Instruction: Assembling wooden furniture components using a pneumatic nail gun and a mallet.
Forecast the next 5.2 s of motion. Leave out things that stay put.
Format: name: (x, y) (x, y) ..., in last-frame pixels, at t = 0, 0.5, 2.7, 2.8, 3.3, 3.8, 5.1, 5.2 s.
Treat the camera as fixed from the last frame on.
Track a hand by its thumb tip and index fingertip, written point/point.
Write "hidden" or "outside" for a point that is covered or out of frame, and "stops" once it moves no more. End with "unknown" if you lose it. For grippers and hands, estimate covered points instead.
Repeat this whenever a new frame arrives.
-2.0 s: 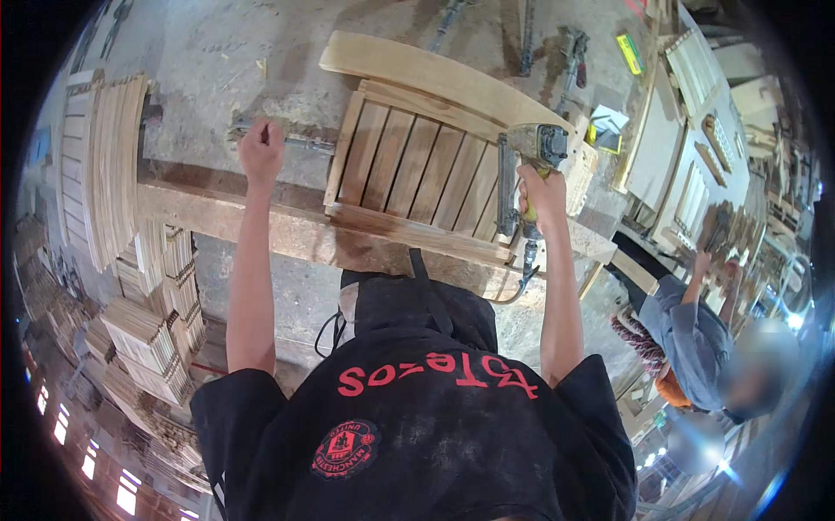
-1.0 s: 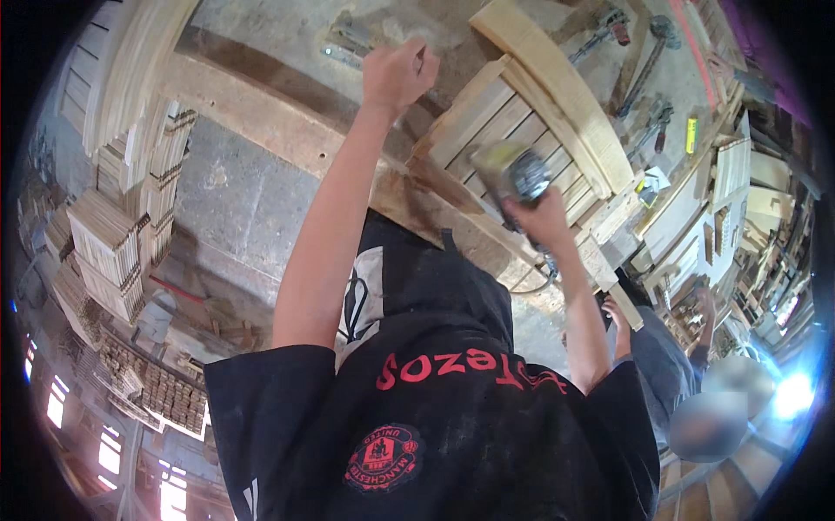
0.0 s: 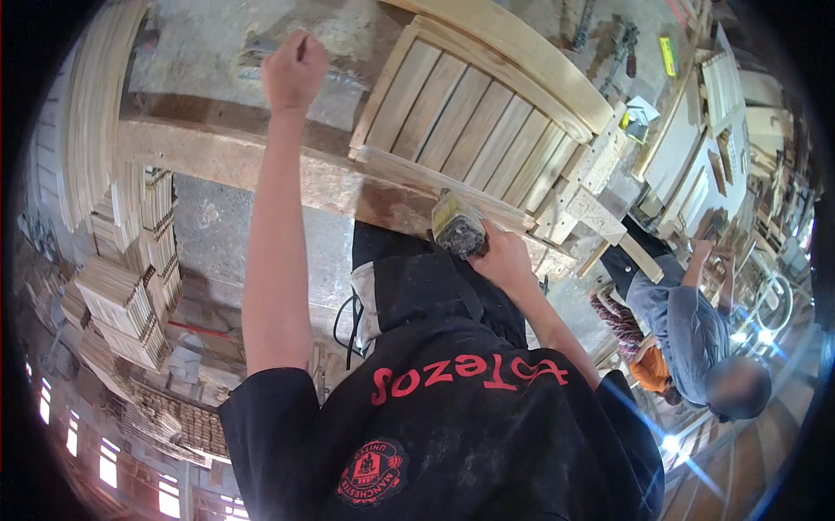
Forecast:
pneumatic nail gun: (459, 225) (503, 241) (581, 224) stops
long-handled mallet: (583, 22) (583, 22) (805, 344) (807, 290) (774, 148) (718, 58) hidden hidden
metal toggle clamp: (290, 68) (310, 59) (296, 68) (295, 67) (276, 75) (274, 71) (306, 57) (323, 38)
left hand: (315, 38)/(312, 42) (305, 36)/(300, 44) (342, 44)/(332, 44) (352, 39)/(341, 38) (340, 52)/(330, 51) (325, 45)/(318, 47) (349, 40)/(342, 42) (350, 33)/(342, 37)
right hand: (469, 252)/(480, 217) (506, 262)/(517, 235) unknown

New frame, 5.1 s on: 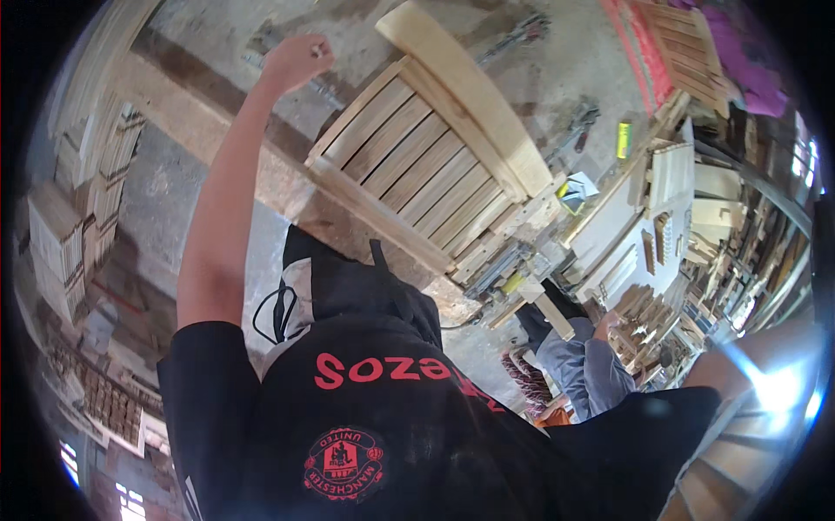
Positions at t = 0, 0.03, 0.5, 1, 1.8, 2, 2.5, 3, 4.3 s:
long-handled mallet: hidden hidden (697, 303) (658, 256) (554, 165) (584, 158) (552, 95) (579, 91) (579, 91)
metal toggle clamp: (287, 63) (310, 49) (242, 66) (287, 58) (282, 58) (280, 60) (273, 62) (311, 25) (239, 50)
left hand: (329, 59)/(322, 59) (332, 53)/(323, 54) (297, 48)/(288, 51) (336, 48)/(328, 52) (315, 54)/(309, 50) (317, 52)/(310, 51) (303, 55)/(296, 54) (369, 62)/(339, 69) (317, 132)/(311, 121)
right hand: (783, 285)/(786, 285) (767, 268)/(770, 267) (732, 291)/(724, 278) (510, 223)/(517, 224) (502, 211)/(511, 211) (526, 193)/(528, 195) (523, 117)/(524, 120) (562, 137)/(549, 132) (511, 138)/(537, 139)

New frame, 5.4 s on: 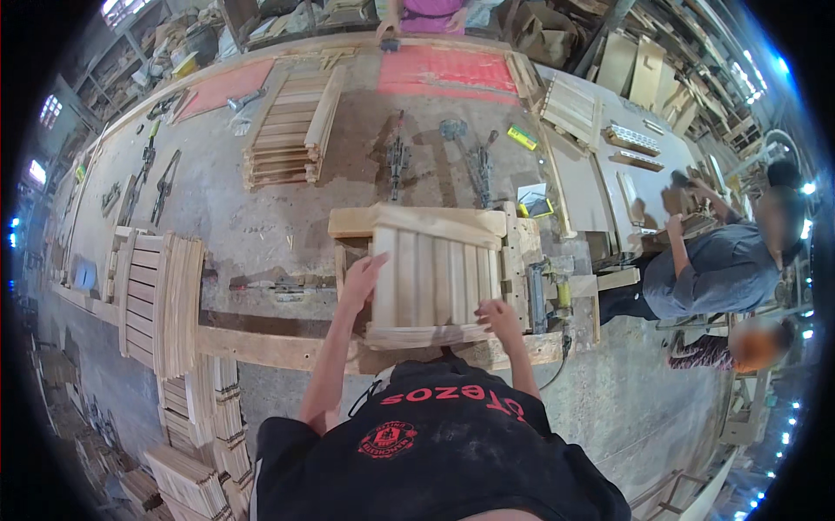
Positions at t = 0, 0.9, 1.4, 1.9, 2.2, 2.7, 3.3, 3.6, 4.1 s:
slatted wooden panel: (434, 277) (519, 369) (484, 382) (509, 318) (513, 273) (460, 106) (433, 80) (443, 90) (377, 46)
left hand: (387, 257)/(387, 273) (341, 252)/(351, 243) (302, 253)/(305, 239) (342, 196)/(348, 182) (385, 173)/(381, 181) (307, 182)/(304, 178) (332, 230)/(334, 231) (343, 211)/(344, 214) (330, 159)/(313, 151)
right hand: (486, 304)/(480, 305) (674, 329)/(661, 293) (637, 351)/(634, 301) (638, 339)/(625, 300) (582, 344)/(571, 315) (544, 206)/(535, 201) (445, 119)/(446, 121) (445, 134)/(442, 141) (430, 277)/(425, 283)

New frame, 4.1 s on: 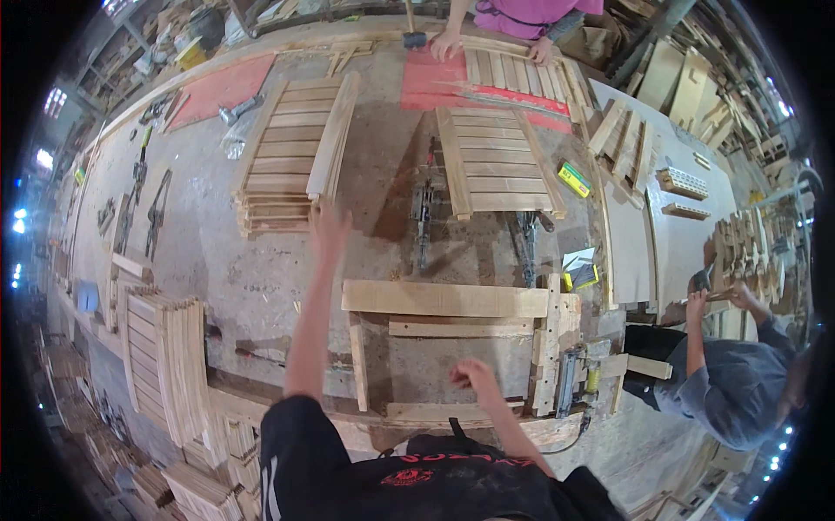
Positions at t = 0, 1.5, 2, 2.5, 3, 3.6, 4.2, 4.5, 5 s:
slatted wooden panel: (298, 139) (331, 310) (438, 377) (437, 353) (451, 353) (450, 358) (446, 354) stops
left hand: (349, 214)/(328, 201) (316, 443)/(268, 421) (359, 410)/(374, 409) (353, 361)/(358, 365) (400, 365)/(386, 363) (388, 361)/(374, 360) (394, 359)/(378, 352) (385, 352)/(373, 338) (380, 352)/(374, 356)
right hand: (462, 365)/(455, 369) (379, 370)/(375, 360) (461, 437)/(458, 432) (461, 417)/(471, 403) (473, 411)/(482, 404) (485, 405)/(491, 404) (486, 398)/(490, 396) (484, 398)/(488, 397) (492, 398)/(496, 396)

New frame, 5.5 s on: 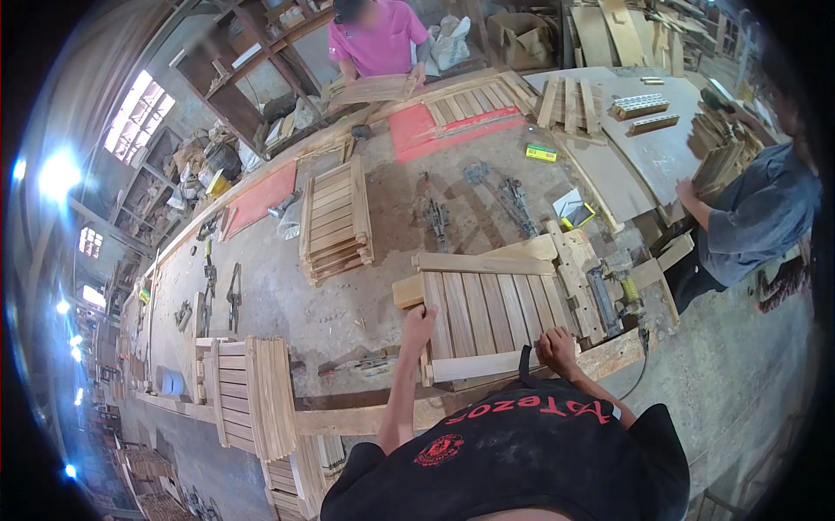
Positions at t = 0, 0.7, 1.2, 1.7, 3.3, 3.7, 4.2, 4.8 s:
slatted wooden panel: (491, 315) (500, 322) (499, 325) (494, 339) (493, 330) (496, 328) stops
left hand: (435, 308)/(432, 321) (426, 334)/(430, 343) (433, 343)/(427, 348) (431, 358)/(432, 364) (441, 359)/(430, 358) (445, 360)/(434, 359) (445, 366)/(435, 365) (315, 365)/(325, 366)
right hand: (541, 343)/(544, 339) (541, 346)/(545, 344) (555, 318)/(557, 322) (516, 110)/(498, 111) (542, 351)/(547, 344) stops

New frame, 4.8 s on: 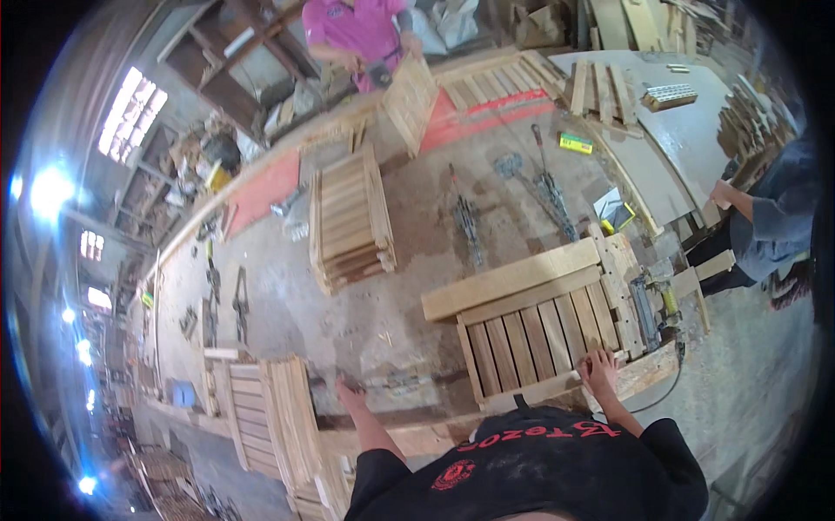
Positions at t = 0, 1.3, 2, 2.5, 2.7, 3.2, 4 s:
metal toggle clamp: (395, 384) (412, 382) (413, 378) (420, 382) (422, 376) (421, 378) (426, 365)
left hand: (338, 378)/(348, 377) (415, 376)/(413, 385) (425, 354)/(424, 359) (427, 356)/(425, 362) stops
right hand: (586, 364)/(591, 359) (583, 367)/(588, 360) (582, 361)/(587, 354) (583, 362)/(588, 354) (583, 363)/(588, 354) (575, 260)/(576, 263) (501, 147)/(501, 153)

